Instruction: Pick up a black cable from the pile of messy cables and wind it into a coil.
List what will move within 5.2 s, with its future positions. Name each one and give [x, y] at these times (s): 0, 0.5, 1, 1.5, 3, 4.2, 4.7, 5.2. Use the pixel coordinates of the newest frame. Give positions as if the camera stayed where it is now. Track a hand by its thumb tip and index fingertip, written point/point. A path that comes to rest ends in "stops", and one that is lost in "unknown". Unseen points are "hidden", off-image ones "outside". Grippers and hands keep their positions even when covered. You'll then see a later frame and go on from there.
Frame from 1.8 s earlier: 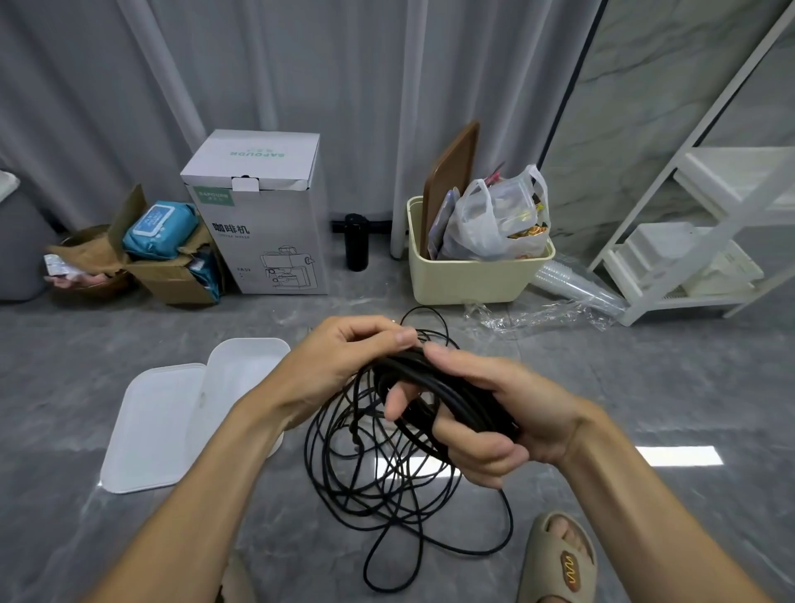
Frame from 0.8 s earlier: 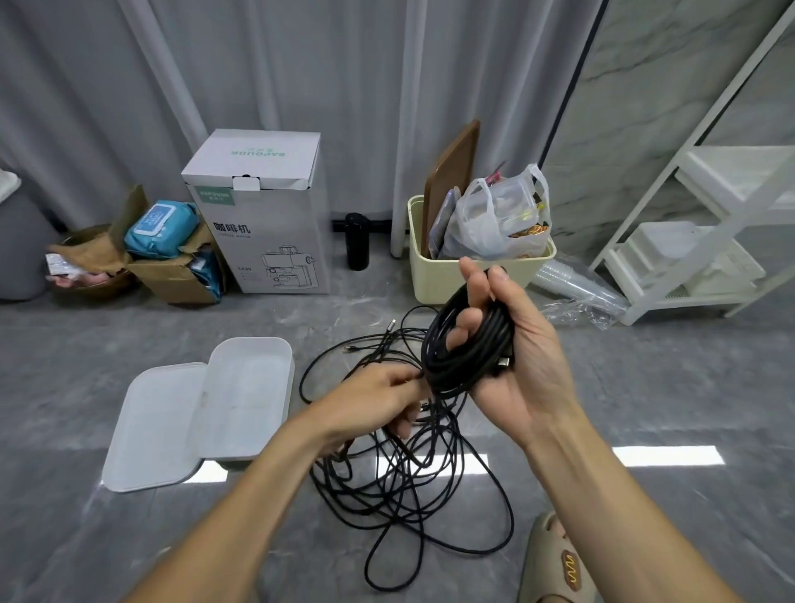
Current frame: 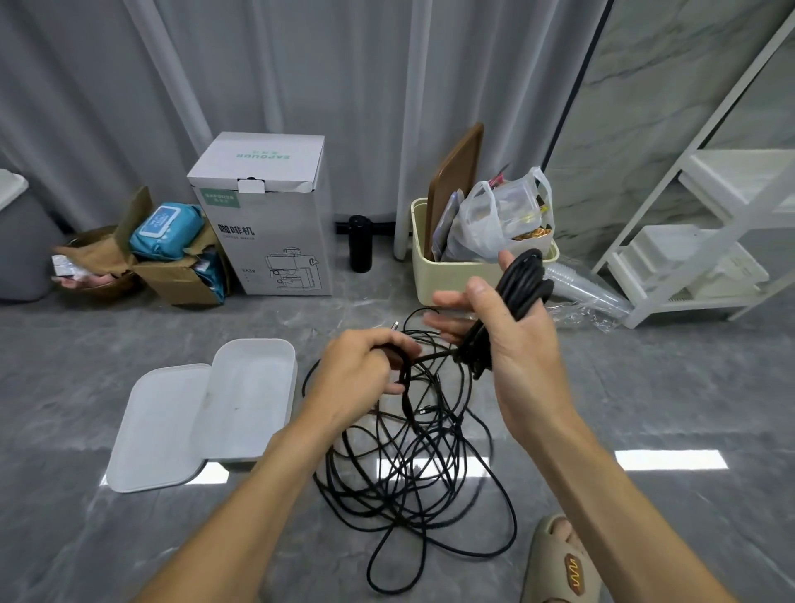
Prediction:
thick black cable: [504, 311] [465, 312] [466, 314] [490, 311] [523, 320] [576, 338] [587, 330] [584, 331]
left hand: [372, 359]/[423, 352] [375, 328]/[405, 322] [313, 317]/[345, 305] [405, 324]/[440, 326] [415, 349]/[377, 371] [425, 387]/[410, 409] [409, 375]/[381, 363] [356, 339]/[370, 345]
right hand: [475, 277]/[498, 248] [409, 339]/[413, 333] [417, 333]/[427, 334] [449, 295]/[452, 302] [493, 285]/[499, 302] [576, 285]/[577, 302] [589, 277]/[594, 293] [585, 275]/[591, 292]

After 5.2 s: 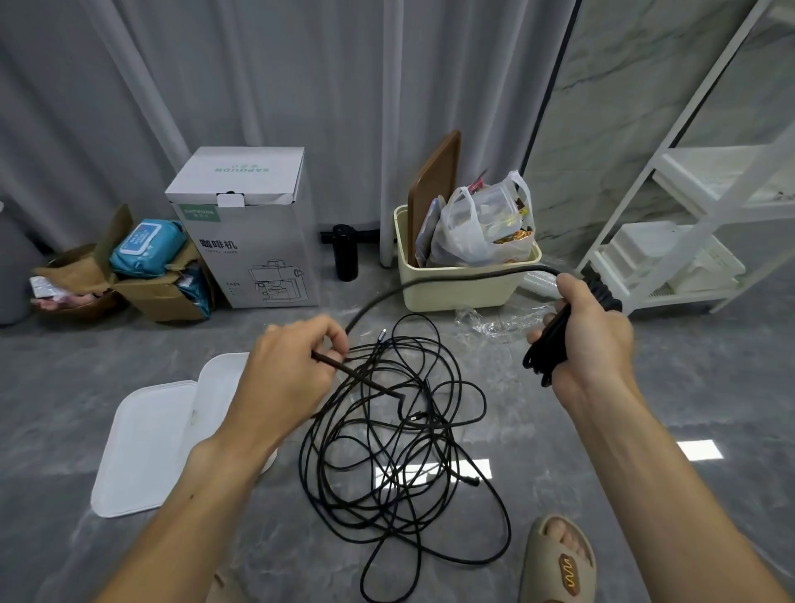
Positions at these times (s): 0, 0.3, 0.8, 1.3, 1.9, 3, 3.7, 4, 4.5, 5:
thick black cable: [556, 333] [529, 340] [463, 359] [462, 359] [509, 309] [505, 292] [455, 336] [430, 381] [446, 376] [442, 364]
left hand: [334, 351]/[347, 356] [335, 283]/[330, 280] [325, 287]/[330, 304] [348, 264]/[382, 267] [389, 332]/[416, 289] [413, 302]/[434, 284] [388, 308]/[382, 322] [399, 317]/[403, 333] [401, 317]/[391, 321] [457, 385]/[438, 384]
right hand: [556, 278]/[562, 295] [515, 283]/[520, 299] [433, 311]/[439, 329] [436, 306]/[424, 323] [488, 267]/[485, 298] [469, 263]/[478, 308] [409, 339]/[423, 365] [409, 413]/[396, 419] [428, 308]/[420, 338] [406, 310]/[394, 353]

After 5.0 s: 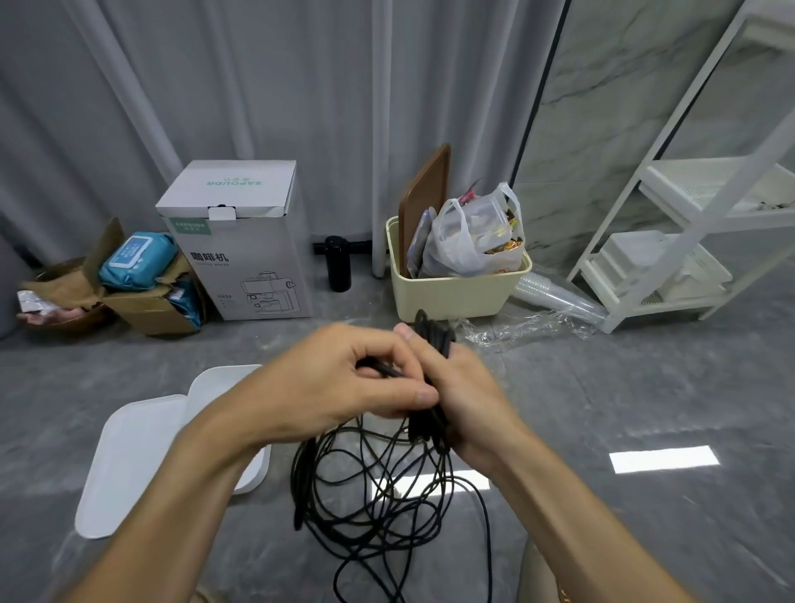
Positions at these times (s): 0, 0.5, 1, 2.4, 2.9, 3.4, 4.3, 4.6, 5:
thick black cable: [429, 379] [416, 400] [387, 419] [456, 346] [473, 328] [449, 355] [386, 447] [399, 409] [448, 365]
left hand: [441, 402]/[424, 400] [416, 373]/[386, 354] [369, 302]/[371, 354] [392, 397]/[406, 392] [408, 434]/[398, 454] [396, 425]/[397, 416] [376, 372]/[389, 380] [340, 342]/[401, 355] [380, 377]/[439, 428]
right hand: [393, 324]/[382, 367] [407, 307]/[368, 412] [398, 375]/[347, 392] [433, 310]/[454, 272] [415, 334]/[409, 320] [402, 384]/[419, 390] [374, 389]/[382, 441] [426, 368]/[410, 376] [467, 298]/[457, 292]

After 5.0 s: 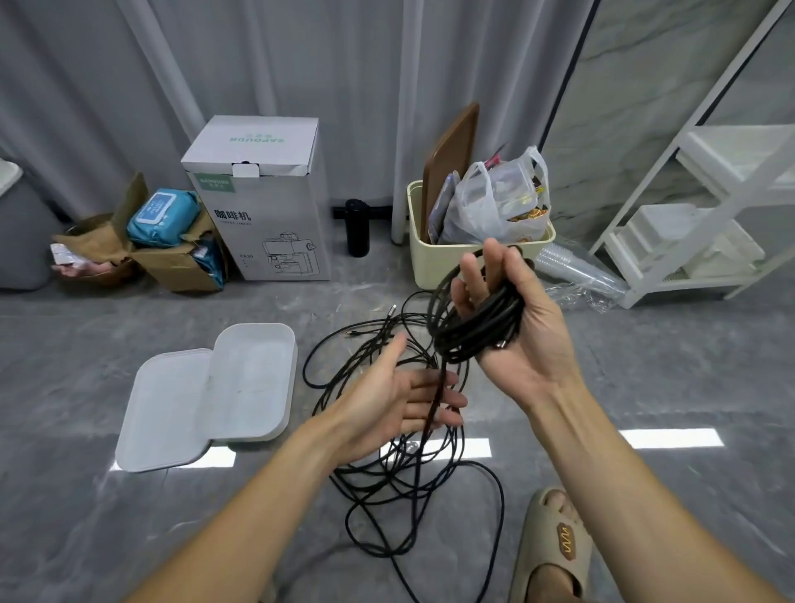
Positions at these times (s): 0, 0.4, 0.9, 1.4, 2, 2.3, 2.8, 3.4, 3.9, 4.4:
thick black cable: [478, 317] [513, 300] [445, 373] [410, 398] [401, 406] [416, 394] [418, 388] [407, 397] [405, 402] [447, 339]
left hand: [406, 331]/[460, 382] [421, 330]/[461, 401] [416, 287]/[392, 360] [400, 276]/[376, 333] [407, 289]/[398, 319] [420, 310]/[429, 298] [427, 346]/[426, 328] [401, 352]/[438, 311] [393, 353]/[433, 325] [365, 290]/[413, 307]
right hand: [501, 252]/[492, 245] [476, 273]/[481, 277] [402, 344]/[404, 363] [389, 335]/[378, 389] [389, 383]/[406, 401] [423, 361]/[416, 363] [423, 348]/[416, 361] [395, 354]/[420, 382] [409, 328]/[409, 382] [494, 284]/[445, 274]

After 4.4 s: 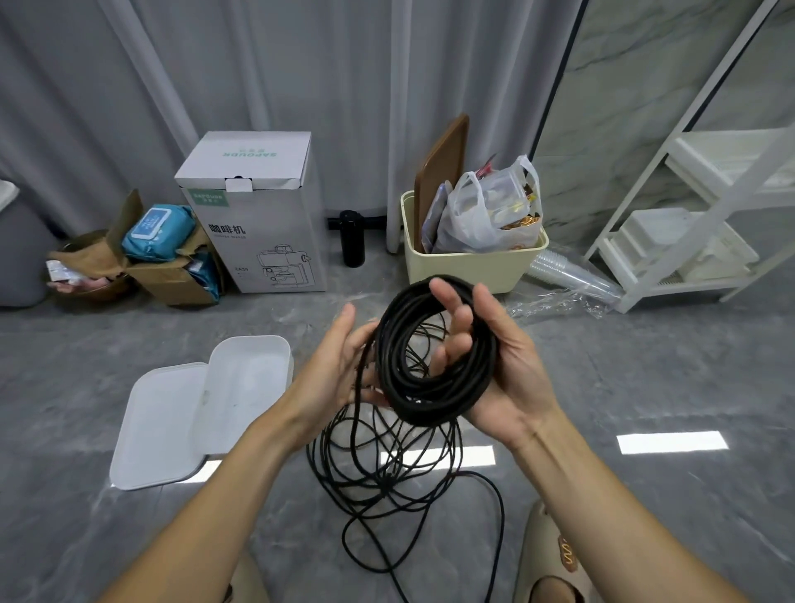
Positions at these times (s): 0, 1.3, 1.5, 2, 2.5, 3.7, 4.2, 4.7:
thick black cable: [435, 352] [434, 371] [421, 401] [420, 406] [408, 419] [413, 402] [414, 389] [432, 368]
left hand: [353, 303]/[403, 319] [364, 346]/[392, 293] [400, 383]/[427, 323] [393, 355]/[413, 338] [405, 347]/[433, 329] [390, 377]/[387, 347] [389, 372]/[380, 307] [424, 362]/[420, 352]
right hand: [476, 298]/[429, 287] [456, 326]/[467, 354] [430, 381]/[458, 394] [424, 385]/[443, 389] [405, 376]/[423, 414] [394, 355]/[434, 385] [396, 382]/[406, 367] [441, 350]/[472, 340]

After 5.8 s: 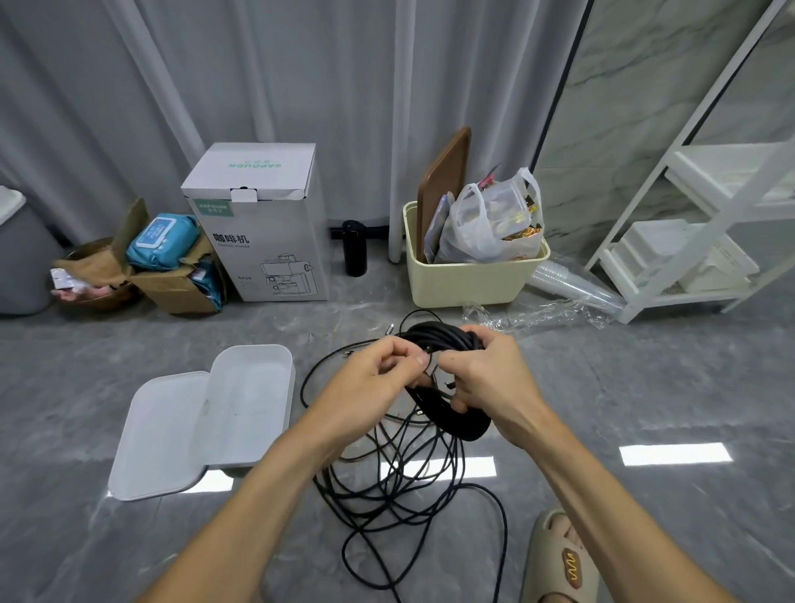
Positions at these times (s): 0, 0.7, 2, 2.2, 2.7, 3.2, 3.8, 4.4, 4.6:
thick black cable: [445, 377] [460, 369] [485, 366] [472, 373] [455, 364] [447, 362] [425, 357] [406, 398] [414, 415]
left hand: [426, 354]/[430, 367] [393, 351]/[390, 348] [409, 354]/[402, 358] [402, 342]/[396, 345] [386, 314]/[415, 313] [386, 311]/[430, 338] [373, 292]/[425, 330] [399, 312]/[425, 345] [413, 320]/[443, 351]
right hand: [440, 364]/[448, 359] [460, 355]/[468, 347] [494, 350]/[520, 338] [487, 356]/[527, 349] [486, 338]/[524, 332] [491, 341]/[518, 341] [453, 344]/[498, 379] [416, 352]/[409, 329] [407, 335]/[415, 353]

